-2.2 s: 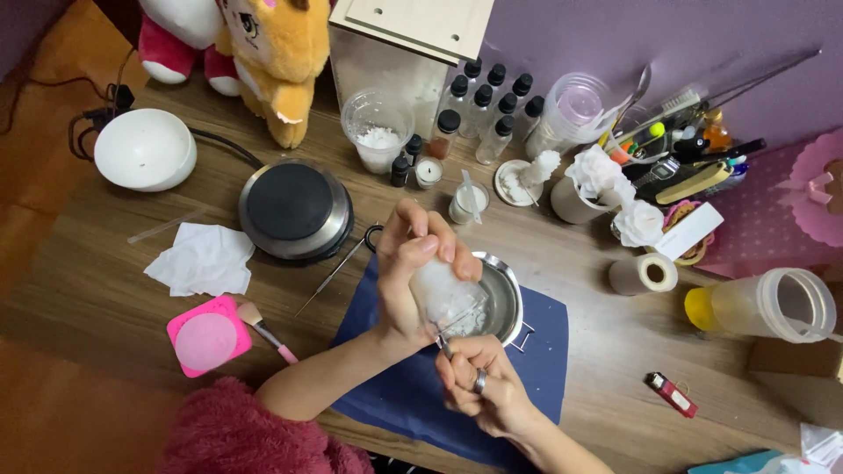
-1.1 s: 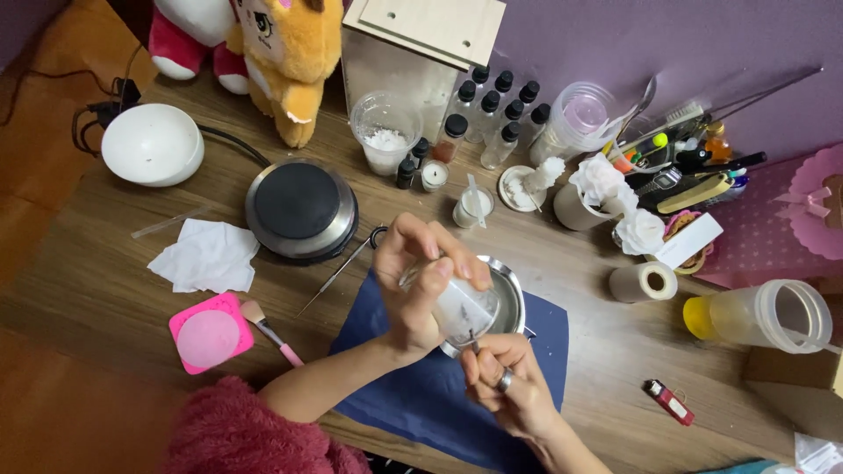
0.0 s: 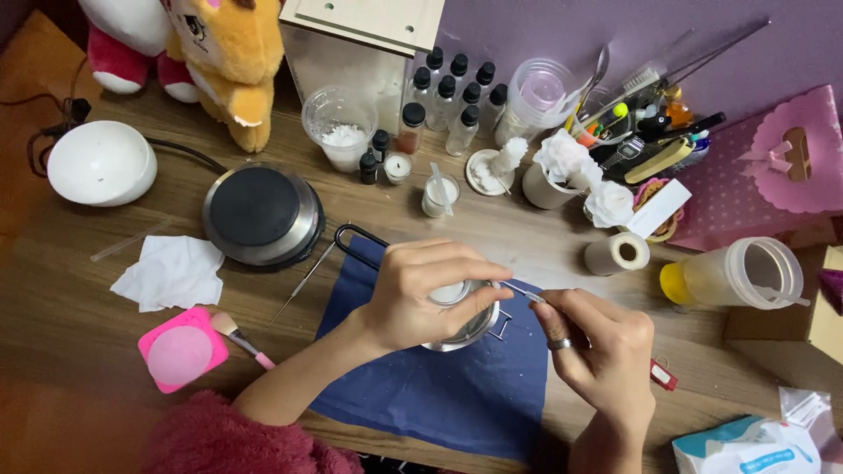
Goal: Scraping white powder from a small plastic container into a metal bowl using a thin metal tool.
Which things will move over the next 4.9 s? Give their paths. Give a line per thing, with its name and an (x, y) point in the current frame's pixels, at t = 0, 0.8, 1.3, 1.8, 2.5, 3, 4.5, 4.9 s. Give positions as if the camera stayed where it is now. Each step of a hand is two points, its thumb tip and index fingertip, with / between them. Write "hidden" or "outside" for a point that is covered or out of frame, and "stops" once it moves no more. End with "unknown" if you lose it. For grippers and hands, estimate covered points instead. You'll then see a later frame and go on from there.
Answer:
small clear jar of white powder: (445, 288) (445, 274) (407, 258) (397, 265) (389, 269) (403, 264) stops
thin metal scraping tool: (543, 302) (564, 309) (472, 320) (451, 332) (454, 331) (456, 325) (447, 322) (438, 318)
left hand: (513, 290)/(508, 278) (494, 276)/(496, 252) (386, 200)/(397, 211) (368, 207)/(377, 222) (355, 211)/(364, 227) (394, 211)/(394, 225) (398, 209)/(397, 219) (395, 208)/(396, 218)
right hand: (543, 306)/(538, 313) (575, 316)/(565, 310) (485, 336)/(478, 320) (470, 342)/(452, 326) (477, 337)/(458, 318) (479, 335)/(461, 315) (464, 335)/(456, 307) (484, 343)/(452, 305)

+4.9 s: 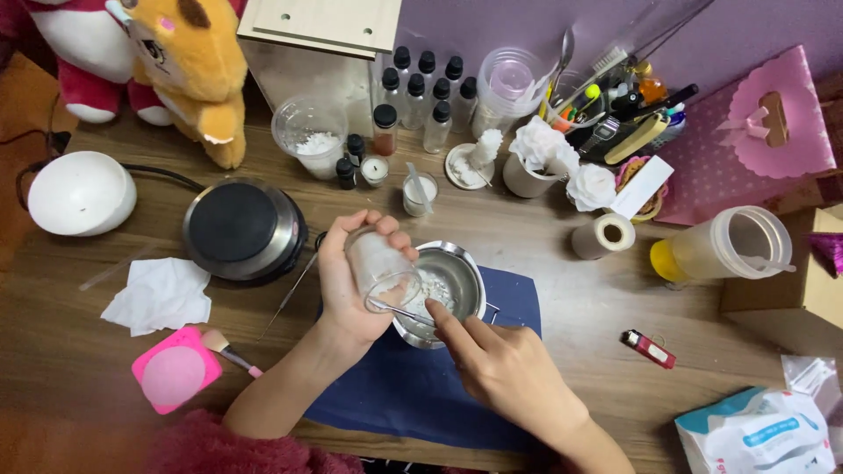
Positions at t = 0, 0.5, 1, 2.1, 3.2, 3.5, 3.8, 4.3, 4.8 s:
small clear jar of white powder: (381, 267) (383, 269) (383, 284) (391, 295) (400, 302) (398, 285) (406, 271) (406, 282) (392, 255)
thin metal scraping tool: (421, 320) (425, 322) (429, 324) (442, 331) (458, 335) (455, 322) (465, 300) (461, 315) (456, 310)
left hand: (367, 214)/(369, 224) (369, 216)/(371, 226) (357, 230)/(364, 244) (355, 242)/(373, 263) (387, 237)/(389, 261) (378, 233)/(385, 237) (377, 219)/(398, 229) (387, 239)/(416, 240) (366, 207)/(393, 220)
right hand: (470, 340)/(434, 306) (453, 340)/(434, 304) (487, 342)/(438, 320) (499, 349)/(446, 320) (461, 345)/(460, 329) (459, 334)/(450, 339) (469, 313)/(464, 311) (465, 326)/(452, 324) (473, 318)/(458, 298)

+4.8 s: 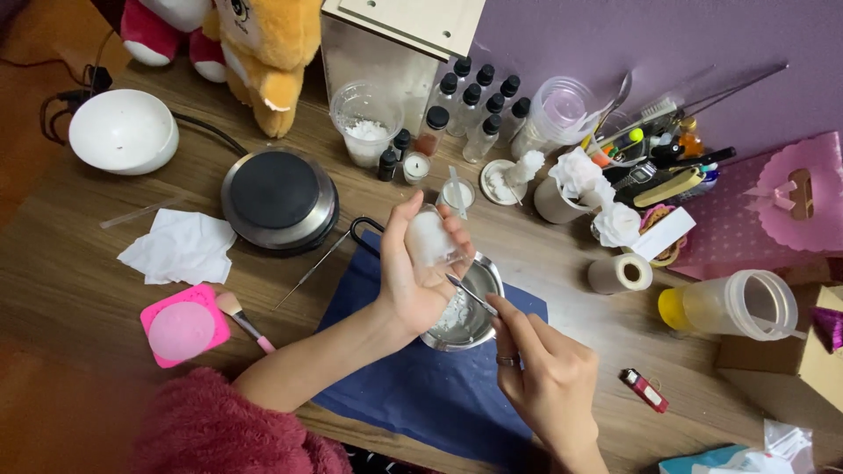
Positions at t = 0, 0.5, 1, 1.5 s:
small clear jar of white powder: (432, 245) (436, 265) (447, 281) (451, 292)
thin metal scraping tool: (487, 308) (486, 309) (496, 321) (495, 336)
left hand: (418, 194)/(440, 211) (422, 216)/(447, 232) (460, 234)/(475, 251) (467, 249)/(475, 272)
right hand: (503, 319)/(491, 297) (504, 321)/(494, 293) (521, 335)/(506, 314) (512, 348)/(506, 322)

